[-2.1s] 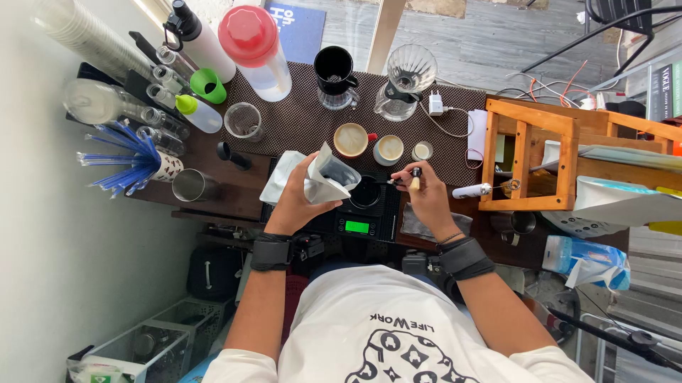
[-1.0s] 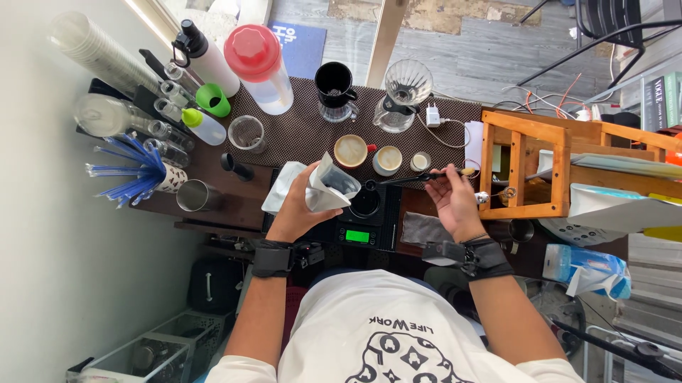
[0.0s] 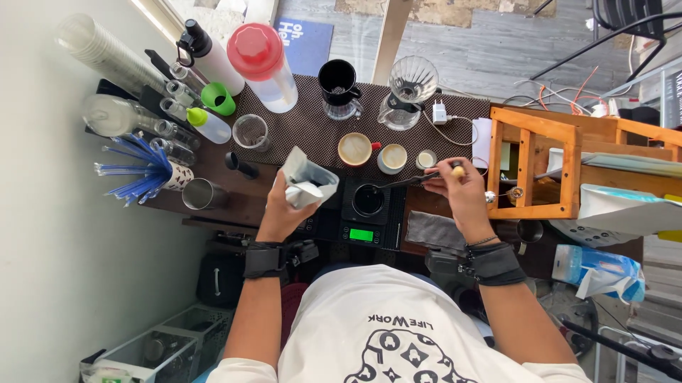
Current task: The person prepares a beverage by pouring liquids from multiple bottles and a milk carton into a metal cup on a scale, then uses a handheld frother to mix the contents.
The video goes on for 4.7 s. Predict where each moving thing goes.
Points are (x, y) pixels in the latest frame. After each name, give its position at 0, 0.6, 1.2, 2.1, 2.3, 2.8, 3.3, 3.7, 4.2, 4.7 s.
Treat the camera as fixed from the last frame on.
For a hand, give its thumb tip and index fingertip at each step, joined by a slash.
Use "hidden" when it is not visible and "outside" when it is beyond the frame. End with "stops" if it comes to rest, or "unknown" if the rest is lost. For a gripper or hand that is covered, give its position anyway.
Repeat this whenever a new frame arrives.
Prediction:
white resealable pouch: (309, 180) (284, 186) (283, 197) (279, 193) (279, 195) (283, 191) (281, 197) (266, 210) (238, 257) (213, 304)
long black spoon with brush end: (416, 179) (415, 182) (375, 196) (355, 145) (349, 147) (356, 143) (364, 157) (375, 198) (384, 201) (355, 183)
small black cup: (368, 199) (368, 199) (365, 200) (272, 179) (271, 181) (286, 182) (328, 155) (362, 199) hidden hidden
left hand: (319, 202)/(301, 168) (301, 206)/(276, 171) (307, 220)/(267, 175) (313, 212)/(270, 165) (312, 209)/(268, 165) (314, 208)/(272, 165) (302, 214)/(256, 178) (283, 221)/(249, 189) (255, 264)/(224, 238) (236, 306)/(201, 292)
right hand: (443, 164)/(439, 166) (442, 161)/(437, 162) (368, 222)/(368, 182) (303, 170)/(260, 172) (307, 169)/(261, 182) (324, 160)/(282, 190) (339, 179)/(343, 127) (368, 218)/(373, 180) (332, 213)/(327, 176) (319, 209)/(304, 162)

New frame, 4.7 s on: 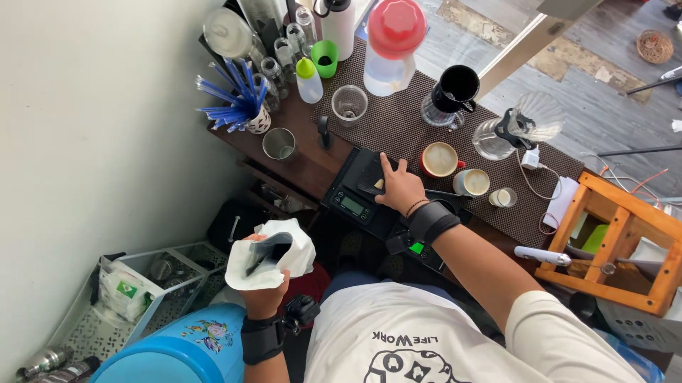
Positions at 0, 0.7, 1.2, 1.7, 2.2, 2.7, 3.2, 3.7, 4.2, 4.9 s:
white resealable pouch: (271, 255) (285, 237) (366, 218) (383, 215) (372, 231) (365, 240) (352, 225) (416, 224) (670, 303) outside
long black spoon with brush end: (426, 191) (378, 167) (380, 169) (381, 172) stops
left hand: (290, 266)/(263, 240) (305, 249)/(277, 218) (359, 232)/(344, 178) (374, 211)/(349, 162) (362, 220)/(358, 208) (364, 226)/(362, 217) (343, 202)/(341, 197) (362, 204)/(371, 200) (534, 237)/(571, 240) (554, 243)/(557, 236)
right hand: (378, 201)/(383, 151) (372, 179)/(382, 150) (371, 209)/(350, 171) (390, 195)/(383, 175) (384, 202)/(388, 192) (383, 215)/(382, 208) (366, 204)/(366, 193) (396, 226)/(390, 207) (557, 301)/(571, 257) outside

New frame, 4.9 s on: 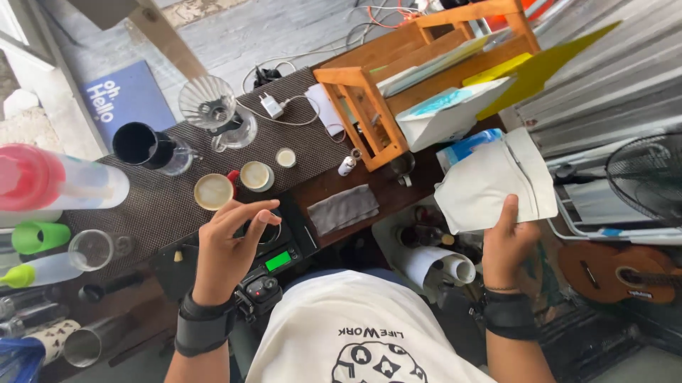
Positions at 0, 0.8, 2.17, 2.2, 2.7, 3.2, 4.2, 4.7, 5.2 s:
white resealable pouch: (496, 183) (441, 179) (420, 202) (421, 202) (418, 194) stops
long black spoon with brush end: (192, 251) (192, 251) hidden hidden (189, 213) (184, 221) (174, 239) stops
small black cup: (263, 227) (263, 227) (192, 227) (188, 227) (173, 211) stops
metal cup: (94, 344) (94, 344) (94, 344) (94, 344) (94, 344) (94, 344) (84, 343) (221, 255) (261, 233)
left hand: (271, 213)/(274, 201) (160, 284)/(159, 278) (212, 240)/(176, 209) (207, 240)/(170, 209) (195, 212)/(151, 199) (162, 249)/(130, 241) (113, 326)/(58, 349) (242, 260)/(195, 240) (278, 244)/(244, 217)
right hand: (512, 200)/(504, 192) (472, 180)/(477, 168) (426, 219)/(443, 199) (427, 220)/(444, 199) (447, 239)/(468, 238) (439, 211)/(445, 216) (302, 227)/(295, 213) (299, 247)/(313, 243) (297, 249)/(312, 244)

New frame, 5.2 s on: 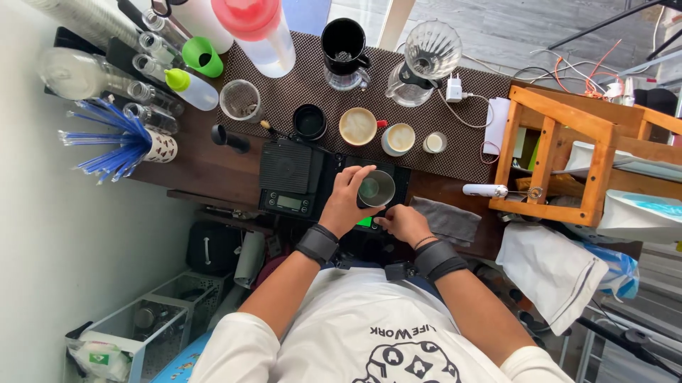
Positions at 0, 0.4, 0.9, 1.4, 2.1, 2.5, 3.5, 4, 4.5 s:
metal cup: (375, 189) (374, 188) (374, 188) (374, 188) (373, 185) (374, 186) (291, 254) outside outside
pale blue ceramic cup: (399, 139) (399, 139) (396, 139) (396, 138) (419, 143) (418, 168) (348, 228) (276, 346) outside
left hand: (379, 209)/(374, 167) (376, 208)/(367, 167) (356, 224)/(351, 190) (339, 224)/(332, 196) (365, 212)/(353, 165) (377, 210)/(366, 159) (310, 266)/(273, 242) outside outside
right hand: (375, 221)/(388, 226) (405, 183)/(415, 181) (392, 160)/(398, 120) (387, 155)/(399, 124) (403, 165)/(423, 125) (403, 188)/(422, 146) (344, 255)/(342, 212) (290, 367)/(257, 336) outside

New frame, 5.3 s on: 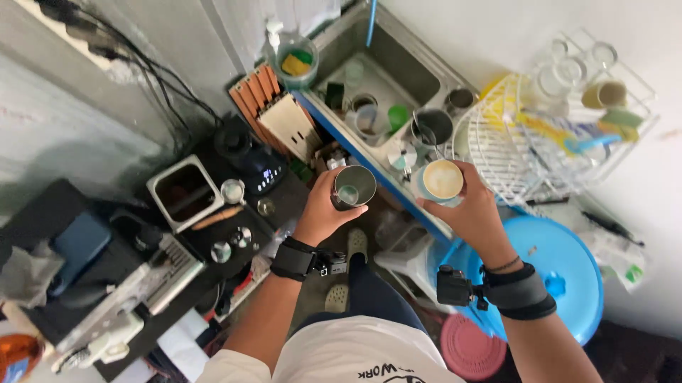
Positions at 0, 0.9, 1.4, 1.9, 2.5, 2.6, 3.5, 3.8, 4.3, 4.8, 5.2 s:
metal cup: (353, 187) (378, 47) (381, 26) (380, 27) (379, 26) (379, 25) (338, 58) (315, 89) (297, 107) (310, 103) (351, 75)
pale blue ceramic cup: (439, 181) (411, 13) outside outside outside outside (389, 51) (386, 95) (389, 106) (381, 102) (372, 47)
left hand: (364, 207)/(350, 169) (383, 65)/(373, 27) (385, 45)/(377, 9) (386, 46)/(375, 9) (386, 44)/(377, 8) (387, 42)/(377, 6) (346, 74)/(329, 35) (329, 98)/(308, 64) (314, 120)/(288, 87) (324, 115)/(302, 81) (363, 93)/(353, 55)
right hand: (420, 201)/(449, 164) (401, 43)/(425, 4) (410, 23)/outside (400, 15)/outside (404, 13)/outside (405, 22)/outside (381, 72)/(400, 47) (379, 109)/(397, 92) (382, 117)/(403, 102) (386, 95)/(407, 98) (414, 72)/(405, 69)

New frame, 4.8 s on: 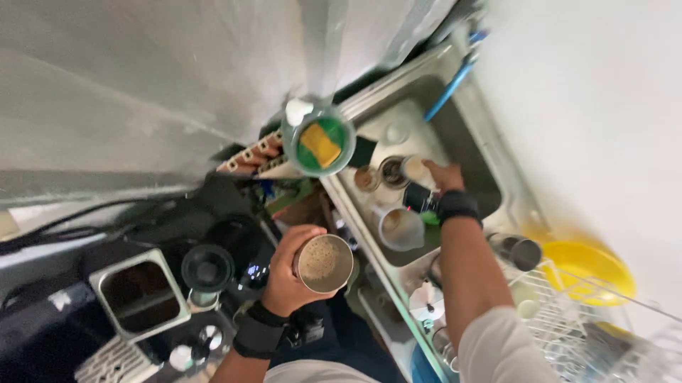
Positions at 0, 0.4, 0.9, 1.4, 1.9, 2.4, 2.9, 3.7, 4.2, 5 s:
metal cup: (324, 264) (394, 273) outside outside outside outside outside outside stops
pale blue ceramic cup: (417, 169) (435, 179) hidden hidden hidden hidden hidden hidden hidden hidden
left hand: (339, 284)/(319, 230) (405, 309)/(407, 242) outside outside outside outside outside outside outside outside
right hand: (425, 161)/(449, 164) (484, 247)/(470, 222) outside outside outside outside outside outside outside outside

